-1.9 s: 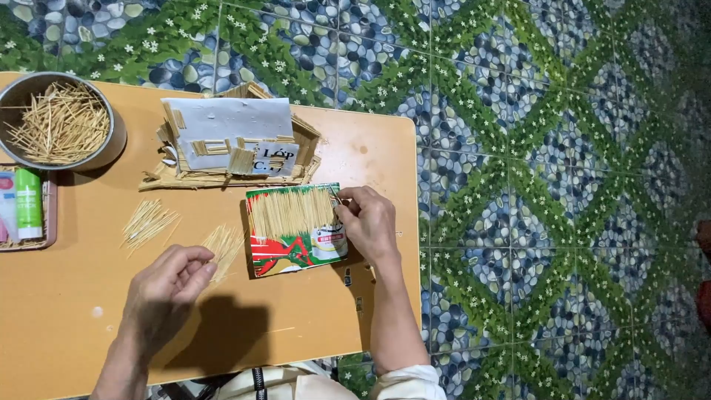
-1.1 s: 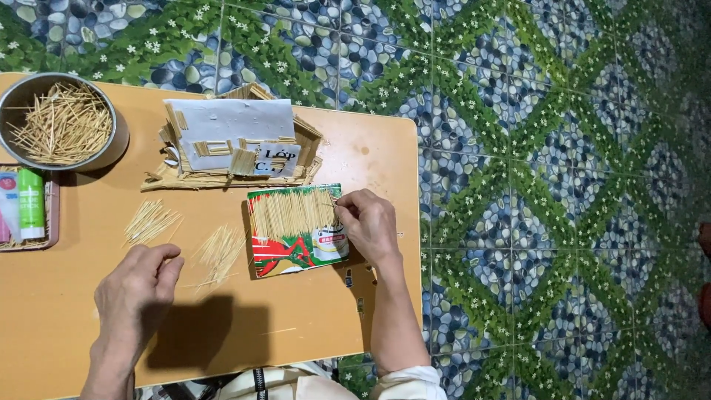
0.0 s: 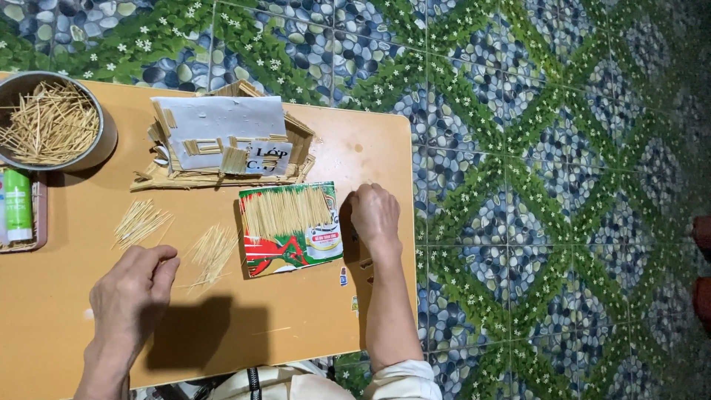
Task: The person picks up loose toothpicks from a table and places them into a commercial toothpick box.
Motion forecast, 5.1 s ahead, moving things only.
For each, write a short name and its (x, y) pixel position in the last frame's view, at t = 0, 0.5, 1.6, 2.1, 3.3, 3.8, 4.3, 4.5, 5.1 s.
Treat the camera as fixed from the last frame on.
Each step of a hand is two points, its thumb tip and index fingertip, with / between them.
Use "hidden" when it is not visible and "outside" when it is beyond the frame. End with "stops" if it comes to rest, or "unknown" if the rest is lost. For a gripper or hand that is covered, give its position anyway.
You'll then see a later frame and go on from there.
wooden toothpick: hidden hidden hidden hidden hidden hidden (182, 265) (233, 268) (325, 206)
left hand: (168, 260)/(168, 255) (172, 261)/(172, 256) (176, 267)/(174, 258) (194, 267)/(197, 260) (154, 263)/(154, 256) (154, 258)/(153, 255) (175, 274)/(177, 275) (222, 284)/(228, 285) (223, 276)/(226, 274)
right hand: (358, 197)/(363, 201) (361, 198)/(364, 197) (358, 194)/(360, 197) (350, 215)/(348, 206) (346, 188)/(341, 184) (356, 163)/(355, 160) (302, 222)/(299, 212) (242, 276)/(236, 260) (332, 208)/(330, 197)

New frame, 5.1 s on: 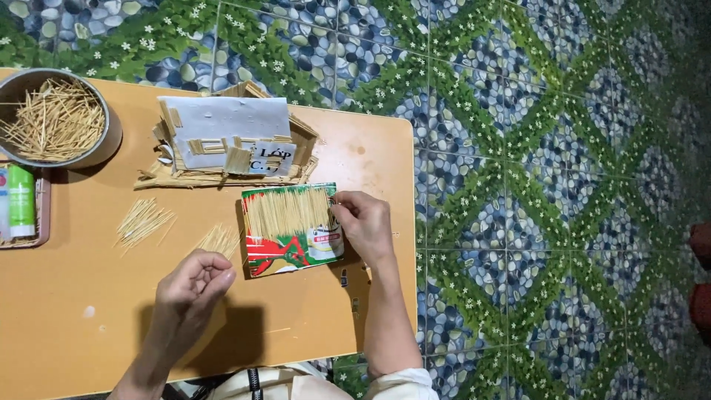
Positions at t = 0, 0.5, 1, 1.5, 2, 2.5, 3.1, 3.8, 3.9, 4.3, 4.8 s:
wooden toothpick: hidden hidden hidden hidden hidden (195, 266) (324, 222) (330, 209) stops
left hand: (229, 277)/(231, 275) (177, 271)/(175, 269) (181, 258)/(173, 258) (176, 259)/(170, 264) (166, 254)/(167, 257) (194, 276)/(198, 276) (228, 288)/(234, 285) (223, 287)/(225, 278) (223, 287)/(225, 278) (213, 284)/(214, 277) (199, 281)/(198, 277)
right hand: (337, 210)/(334, 199) (337, 207)/(333, 198) (338, 201)/(334, 195) (334, 201)/(329, 196) (320, 210)/(316, 204) (269, 256)/(262, 247) (331, 227)/(326, 222) (335, 211)/(334, 207) (336, 209)/(336, 209) stops

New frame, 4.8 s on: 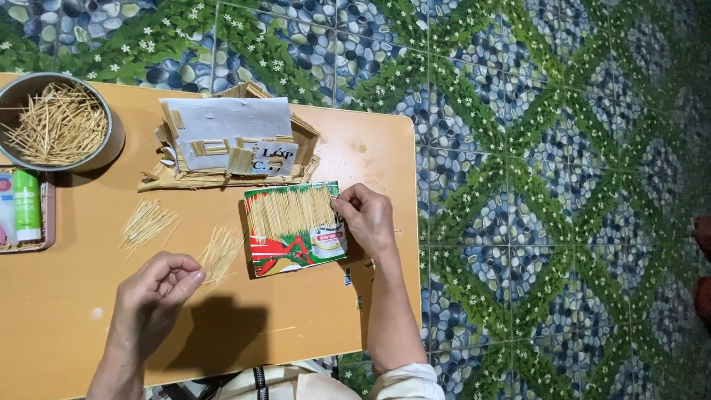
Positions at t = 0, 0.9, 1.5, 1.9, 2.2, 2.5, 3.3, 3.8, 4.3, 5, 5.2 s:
wooden toothpick: (331, 206) (336, 198) (358, 195) (352, 199) (348, 202) (343, 204) (333, 213) hidden hidden hidden hidden
left hand: (199, 279)/(198, 276) (197, 279)/(196, 278) (192, 281)/(192, 276) (193, 281)/(192, 276) (192, 283)/(191, 279) (193, 280)/(192, 277) (189, 281)/(188, 279) (189, 260)/(176, 258) (169, 258)/(162, 259) (179, 251)/(176, 254) (167, 256)/(165, 251)
right hand: (336, 205)/(339, 208) (344, 201)/(338, 195) (362, 216)/(365, 213) (378, 208)/(376, 215) (373, 198)/(373, 204) (353, 214)/(352, 214) (339, 214)/(341, 218) (367, 168)/(364, 172) (360, 169)/(356, 174) stops

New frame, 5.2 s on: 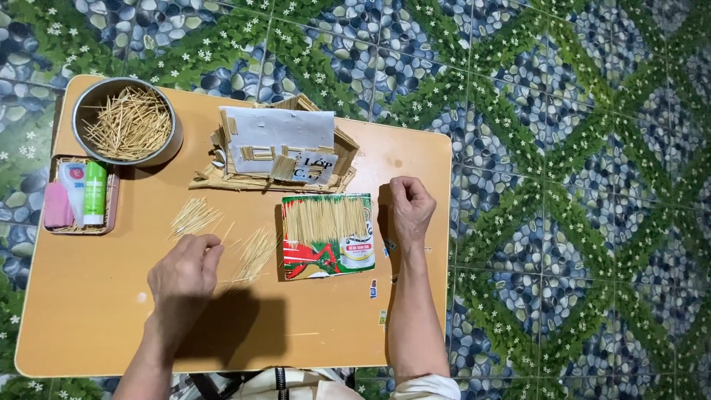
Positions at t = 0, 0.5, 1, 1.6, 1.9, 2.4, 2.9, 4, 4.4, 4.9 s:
wooden toothpick: (227, 233) (229, 243) (267, 240) (276, 241) (273, 238) (293, 267) (377, 210) hidden hidden hidden
left hand: (215, 248)/(213, 243) (217, 251)/(215, 252) (247, 282)/(251, 292) (264, 242)/(263, 236) (262, 241)/(258, 242) (278, 273)/(287, 278) (266, 274)/(272, 263) (243, 249)/(237, 244) (222, 257)/(213, 251) (226, 259)/(217, 261)
right hand: (395, 182)/(392, 184) (398, 183)/(394, 185) (289, 282)/(283, 257) (331, 237)/(325, 236) (334, 233)/(327, 234) (299, 270)/(295, 263) (382, 218)/(379, 208) (374, 214)/(371, 213) stops

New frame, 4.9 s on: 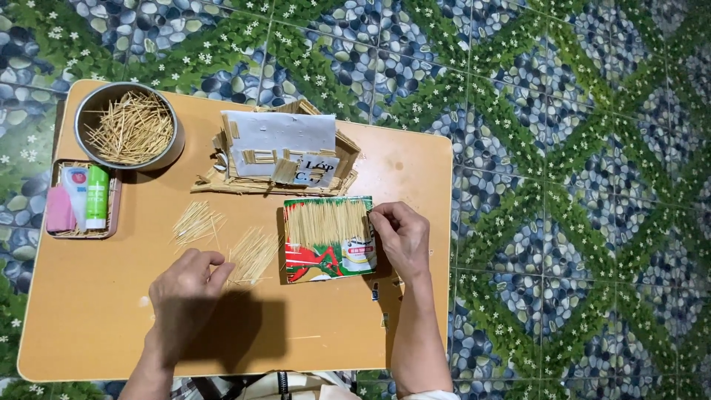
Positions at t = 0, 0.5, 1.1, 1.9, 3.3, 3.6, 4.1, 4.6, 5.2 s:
wooden toothpick: hidden (229, 269) (272, 277) (292, 278) (369, 218) hidden hidden hidden hidden
wooden toothpick: hidden hidden hidden hidden hidden hidden hidden (261, 270) (341, 246)
left hand: (226, 263)/(217, 265) (215, 265)/(215, 270) (264, 290)/(262, 299) (288, 297)/(294, 291) (216, 268)/(216, 258) (217, 256)/(217, 253) (210, 265)/(207, 272) (250, 282)/(255, 293) (279, 290)/(285, 297)
right hand: (374, 217)/(374, 215) (371, 218)/(370, 216) (290, 287)/(285, 275) (297, 280)/(299, 280) (376, 221)/(372, 215) (376, 218)/(372, 214) (376, 218)/(371, 215) (311, 275)/(305, 265) (349, 244)/(347, 243)

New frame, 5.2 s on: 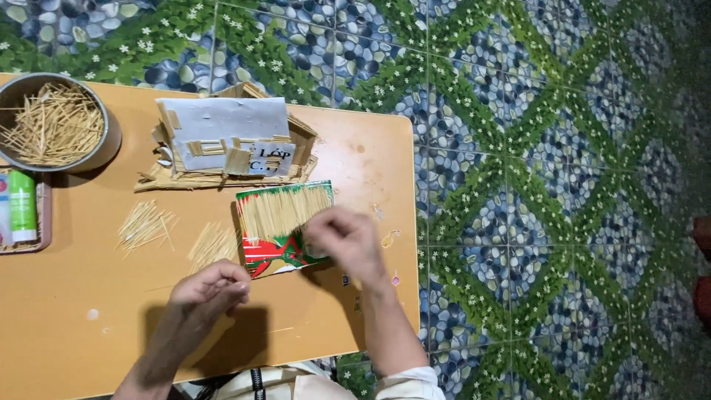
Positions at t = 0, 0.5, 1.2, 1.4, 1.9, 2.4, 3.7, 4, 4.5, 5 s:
wooden toothpick: (303, 237) (336, 202) (341, 209) hidden hidden hidden (332, 207) stops
left hand: (242, 287)/(249, 293) (218, 281)/(225, 279) (199, 281)/(201, 276) (201, 282)/(202, 275) (200, 282)/(202, 279) (201, 285)/(203, 283) (230, 281)/(233, 256) (241, 274)/(240, 242) (241, 276)/(240, 236) (241, 274)/(242, 236)
right hand: (311, 233)/(309, 233) (340, 201)/(338, 194) (350, 218)/(349, 203) (356, 211)/(358, 211) (358, 208)/(363, 205) (361, 208)/(362, 211) (336, 209)/(337, 210) (333, 207)/(336, 208) (338, 207)/(338, 200) (334, 208)/(335, 197)

